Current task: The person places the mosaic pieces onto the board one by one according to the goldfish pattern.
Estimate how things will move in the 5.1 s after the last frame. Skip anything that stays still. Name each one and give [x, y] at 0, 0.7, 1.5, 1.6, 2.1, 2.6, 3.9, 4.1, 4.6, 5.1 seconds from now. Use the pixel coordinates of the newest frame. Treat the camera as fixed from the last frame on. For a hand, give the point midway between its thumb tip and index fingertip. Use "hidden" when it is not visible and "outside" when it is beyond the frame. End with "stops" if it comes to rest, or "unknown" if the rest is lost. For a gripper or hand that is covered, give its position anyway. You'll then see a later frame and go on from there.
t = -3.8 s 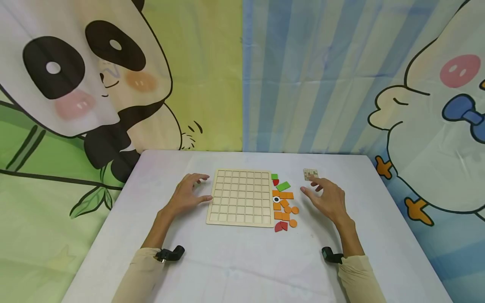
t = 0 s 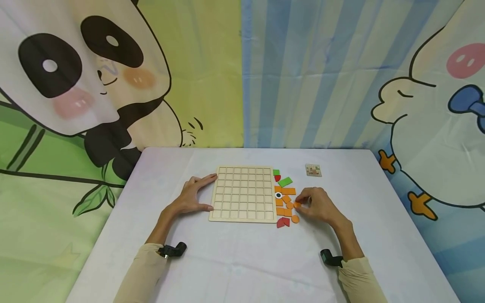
orange round mosaic piece: [297, 205] [291, 198] [271, 191] [268, 190] [255, 188] [247, 188] [234, 191] [232, 190] [228, 191] [226, 191]
right hand: [295, 206] [289, 200] [270, 193] [265, 192] [252, 191] [244, 190] [231, 192] [229, 192] [225, 193] [223, 192]

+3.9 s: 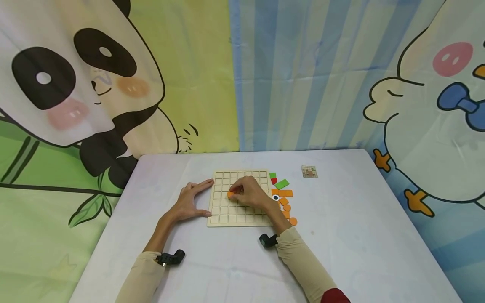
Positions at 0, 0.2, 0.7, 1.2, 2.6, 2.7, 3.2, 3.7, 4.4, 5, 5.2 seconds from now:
orange round mosaic piece: [230, 194] [228, 194] [224, 195] [223, 195] [217, 195] [217, 195] [216, 197] [215, 201] stops
right hand: [228, 195] [226, 196] [222, 197] [219, 196] [214, 195] [214, 196] [213, 198] [213, 202] [215, 195] [246, 188] [256, 188]

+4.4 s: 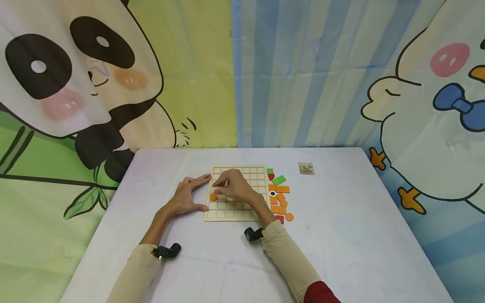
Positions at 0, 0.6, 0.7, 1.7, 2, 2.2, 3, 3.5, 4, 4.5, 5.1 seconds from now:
orange round mosaic piece: [289, 216] [289, 216] [289, 216] [289, 216] [289, 216] [289, 216] [292, 215] [289, 211] [285, 206] [276, 200] [258, 194]
right hand: [212, 191] [244, 184] [253, 184] [281, 205] [288, 216] [289, 219] [290, 217] [288, 214] [284, 208] [274, 203] [256, 196]

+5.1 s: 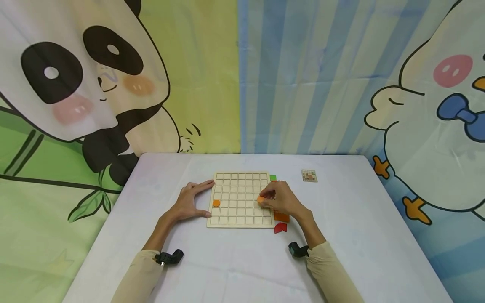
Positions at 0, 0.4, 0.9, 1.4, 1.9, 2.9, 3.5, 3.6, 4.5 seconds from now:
orange round mosaic piece: [261, 199] [249, 195] [243, 195] [236, 193] [230, 190] [221, 189] stops
right hand: [258, 202] [247, 197] [239, 196] [233, 194] [227, 191] [218, 189] [216, 188] [216, 188] [235, 186]

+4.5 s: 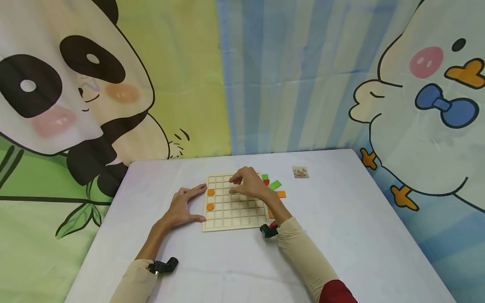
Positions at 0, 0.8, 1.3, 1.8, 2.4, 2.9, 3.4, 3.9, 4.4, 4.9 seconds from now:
orange round mosaic piece: hidden [280, 208] [280, 208] [280, 208] [283, 210] [287, 211] [288, 207] [278, 205] [266, 205] [255, 205]
right hand: [227, 188] [273, 197] [276, 201] [279, 206] [280, 212] [283, 213] [286, 209] [276, 207] [263, 208] [252, 208]

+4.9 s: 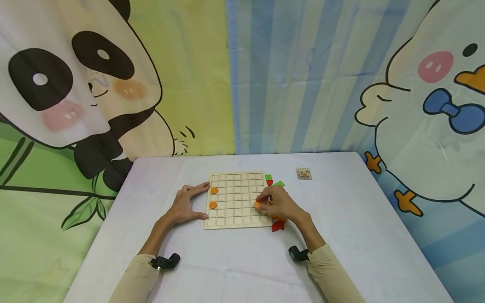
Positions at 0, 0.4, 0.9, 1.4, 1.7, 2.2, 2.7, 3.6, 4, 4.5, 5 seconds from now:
orange round mosaic piece: [258, 205] [250, 206] [239, 208] [231, 211] [229, 212] [222, 211] stops
right hand: [255, 208] [246, 209] [236, 211] [227, 212] [224, 213] [219, 213] [218, 214] [217, 213] [221, 212] [244, 204] [270, 200]

